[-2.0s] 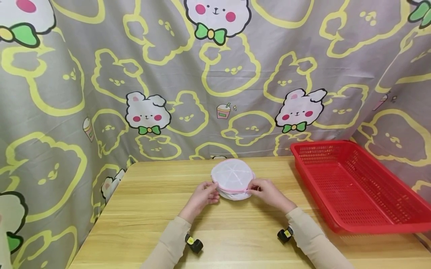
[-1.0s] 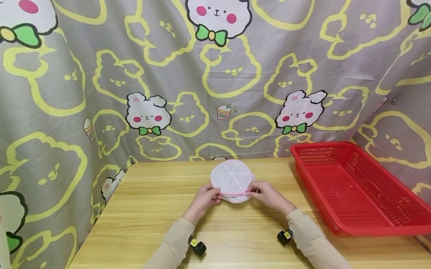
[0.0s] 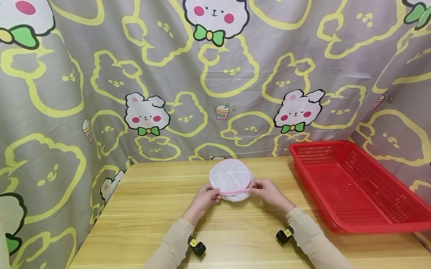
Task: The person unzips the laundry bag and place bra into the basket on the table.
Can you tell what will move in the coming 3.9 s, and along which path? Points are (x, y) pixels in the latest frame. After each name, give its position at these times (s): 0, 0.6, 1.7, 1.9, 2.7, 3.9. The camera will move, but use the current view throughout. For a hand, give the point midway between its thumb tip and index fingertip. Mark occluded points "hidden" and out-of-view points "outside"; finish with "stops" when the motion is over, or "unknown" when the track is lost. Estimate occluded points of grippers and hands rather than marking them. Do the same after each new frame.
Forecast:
right hand: (249, 193) (249, 193) (253, 189) (253, 189) (255, 187) (258, 182)

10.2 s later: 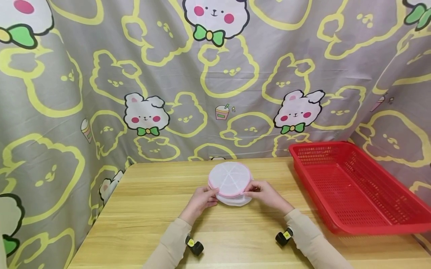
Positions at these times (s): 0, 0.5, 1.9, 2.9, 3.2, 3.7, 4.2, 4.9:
right hand: (245, 195) (245, 195) (253, 188) (256, 186) (257, 184) (258, 183) stops

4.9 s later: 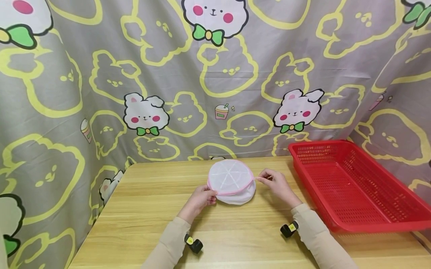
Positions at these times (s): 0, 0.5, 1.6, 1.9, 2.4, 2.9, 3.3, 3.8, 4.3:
right hand: (259, 180) (258, 181) (252, 188) (249, 191) (248, 194) (247, 196) (248, 195) stops

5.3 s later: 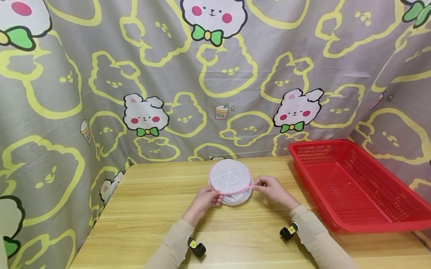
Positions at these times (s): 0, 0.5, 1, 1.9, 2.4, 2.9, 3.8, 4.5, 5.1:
right hand: (253, 189) (255, 188) (256, 187) (257, 186) (258, 184) (259, 183) (259, 182) (255, 185) (250, 189)

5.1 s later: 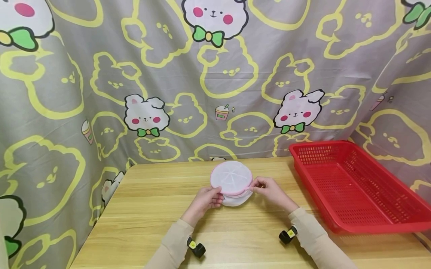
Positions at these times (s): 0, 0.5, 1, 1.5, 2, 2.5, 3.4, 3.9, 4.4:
right hand: (250, 190) (248, 192) (249, 192) (250, 191) (253, 189) (256, 187) (258, 184) (260, 183) (262, 181)

